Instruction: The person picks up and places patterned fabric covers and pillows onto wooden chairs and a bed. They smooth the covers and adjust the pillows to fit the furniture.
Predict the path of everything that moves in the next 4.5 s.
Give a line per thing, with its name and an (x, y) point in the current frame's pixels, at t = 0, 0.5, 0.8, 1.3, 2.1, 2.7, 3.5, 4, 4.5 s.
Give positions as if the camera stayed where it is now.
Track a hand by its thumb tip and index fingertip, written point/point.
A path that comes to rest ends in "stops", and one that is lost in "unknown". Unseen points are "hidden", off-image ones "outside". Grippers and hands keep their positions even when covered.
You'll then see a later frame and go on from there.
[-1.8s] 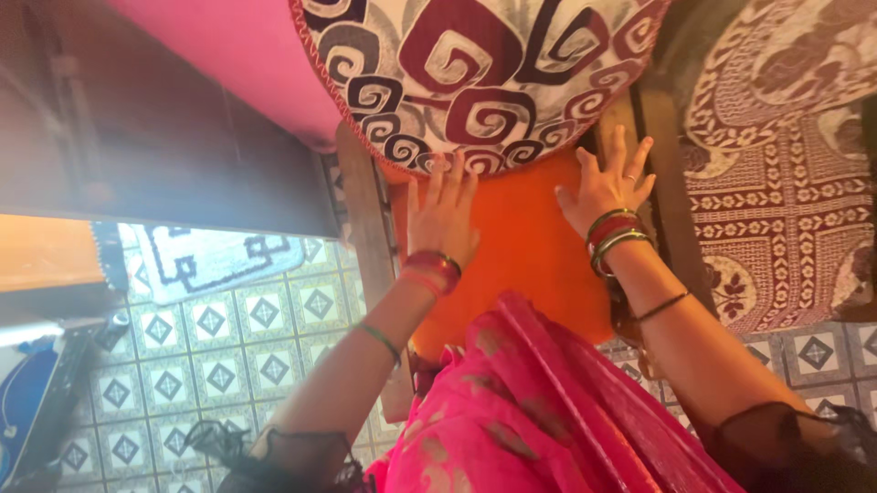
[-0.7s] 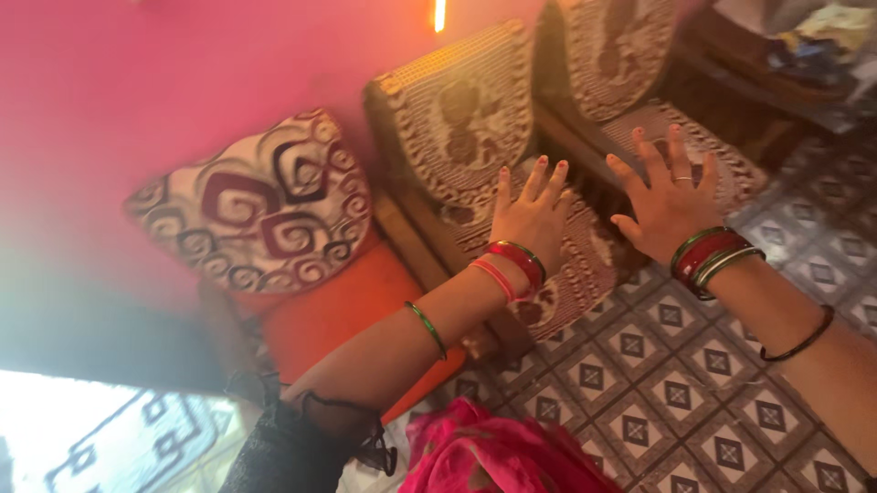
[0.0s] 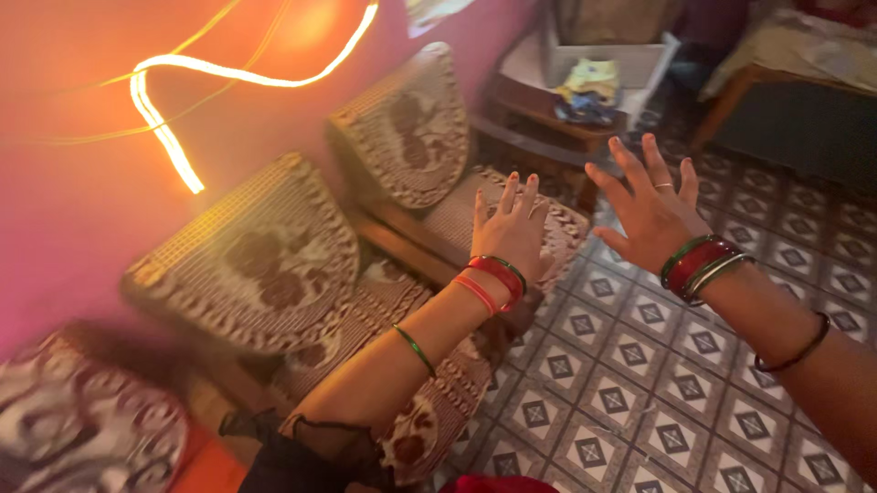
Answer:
left hand: (547, 261)/(540, 208) (754, 141)/(757, 84) (793, 88)/(796, 38) outside outside outside outside outside outside
right hand: (599, 238)/(592, 174) (780, 158)/(786, 100) (818, 81)/(832, 28) outside outside outside outside outside outside

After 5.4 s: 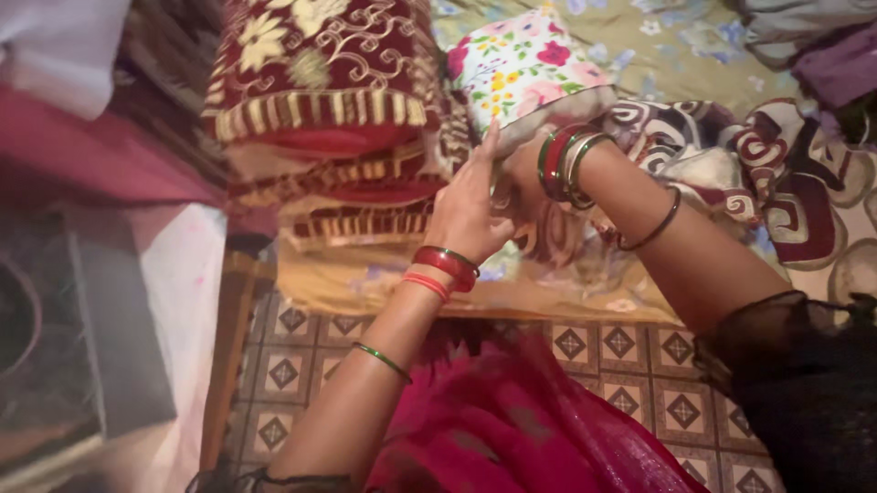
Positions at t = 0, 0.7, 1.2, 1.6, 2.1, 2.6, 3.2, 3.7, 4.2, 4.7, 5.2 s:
spiral-patterned seat cover: (562, 212) (346, 417) outside outside outside outside hidden hidden hidden hidden hidden
left hand: (515, 217)/(491, 122) (285, 448)/(278, 410) outside outside outside outside outside unknown
right hand: (530, 201)/(519, 177) (387, 343)/(360, 296) outside outside outside outside unknown

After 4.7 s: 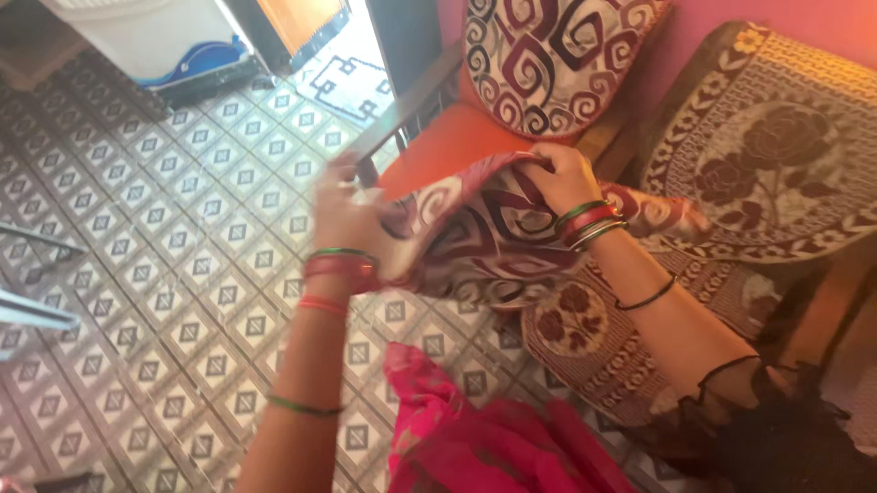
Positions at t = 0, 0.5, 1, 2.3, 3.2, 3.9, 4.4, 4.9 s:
spiral-patterned seat cover: (486, 233) (435, 154) (434, 64) (333, 62) (373, 110) (440, 156) (483, 154) (492, 170)
left hand: (385, 193)/(356, 156) (428, 93)/(429, 82) outside outside (282, 47)/(299, 51) (416, 88)/(415, 81) (457, 93)/(463, 89) (490, 157)/(501, 145)
right hand: (519, 165)/(523, 164) (443, 96)/(434, 70) (532, 71)/(532, 56) (399, 33)/(408, 17) (450, 139)/(467, 149) (534, 154)/(543, 158) (568, 133)/(573, 132) (526, 168)/(539, 150)

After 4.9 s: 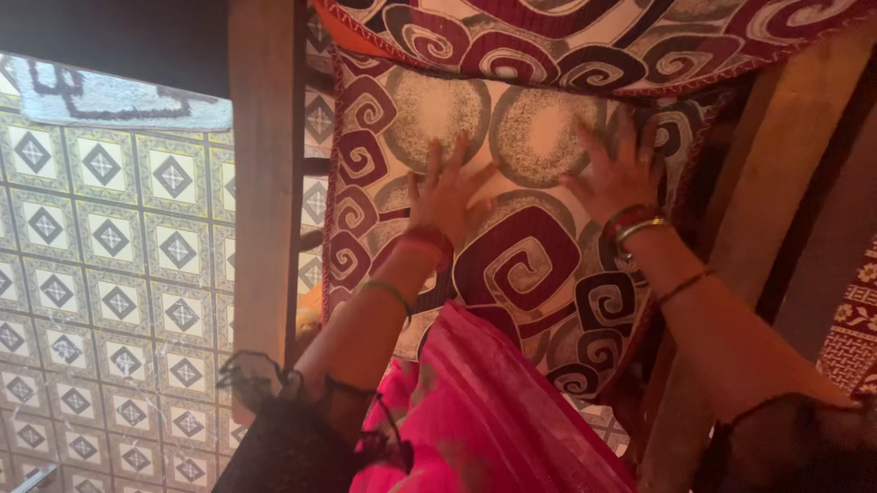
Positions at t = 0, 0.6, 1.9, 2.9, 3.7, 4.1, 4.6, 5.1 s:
spiral-patterned seat cover: (507, 226) (502, 218) (482, 221) (490, 215) (494, 247) (488, 265) (465, 311) (455, 305)
left hand: (489, 206)/(496, 162) (485, 122)/(485, 107) (446, 190)/(443, 103) (415, 96)/(403, 83) (480, 319)/(488, 232) (459, 367)/(473, 295) (360, 324)/(354, 289) (368, 319)/(349, 281)
right hand: (568, 178)/(582, 122) (565, 177)/(588, 113) (467, 172)/(473, 110) (469, 136)/(487, 85) (518, 260)/(541, 218) (515, 319)/(559, 306) (403, 378)/(420, 339) (372, 335)/(376, 325)

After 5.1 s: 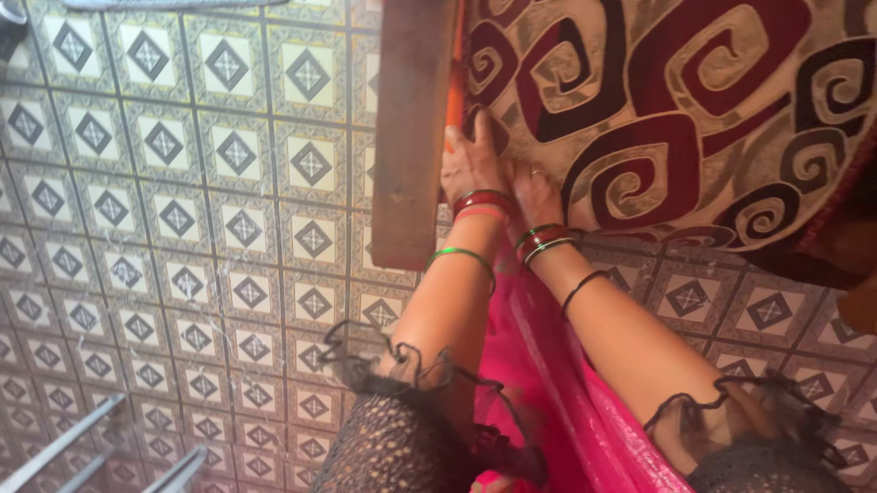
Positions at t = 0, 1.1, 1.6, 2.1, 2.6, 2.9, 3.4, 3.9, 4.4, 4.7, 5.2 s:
spiral-patterned seat cover: (651, 96) (707, 75) (707, 75) (707, 75) (707, 75) (707, 75) hidden hidden hidden hidden hidden
left hand: (499, 162)/(479, 111) (525, 429)/(527, 386) outside unknown
right hand: (502, 183)/(507, 171) (574, 425)/(577, 396) outside unknown

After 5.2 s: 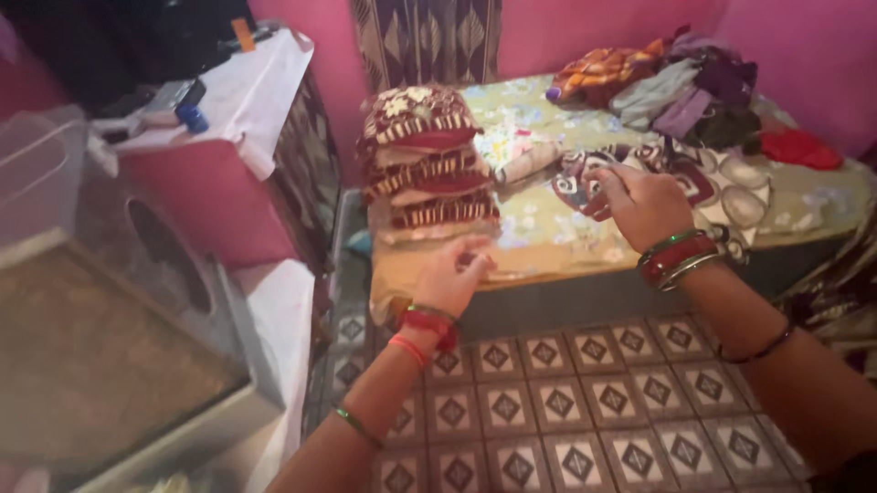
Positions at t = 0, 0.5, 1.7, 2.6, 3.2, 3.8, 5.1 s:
left hand: (490, 258)/(491, 240) (517, 188)/(517, 180) (589, 105)/(587, 106) (476, 97)/(460, 80) (450, 145)/(430, 135) (463, 144)/(440, 138) (406, 151)/(391, 156)
right hand: (603, 170)/(589, 178) (614, 86)/(600, 98) (677, 44)/(678, 50) (489, 58)/(486, 62) (440, 156)/(419, 117) (450, 130)/(431, 109) (446, 116)/(429, 102)

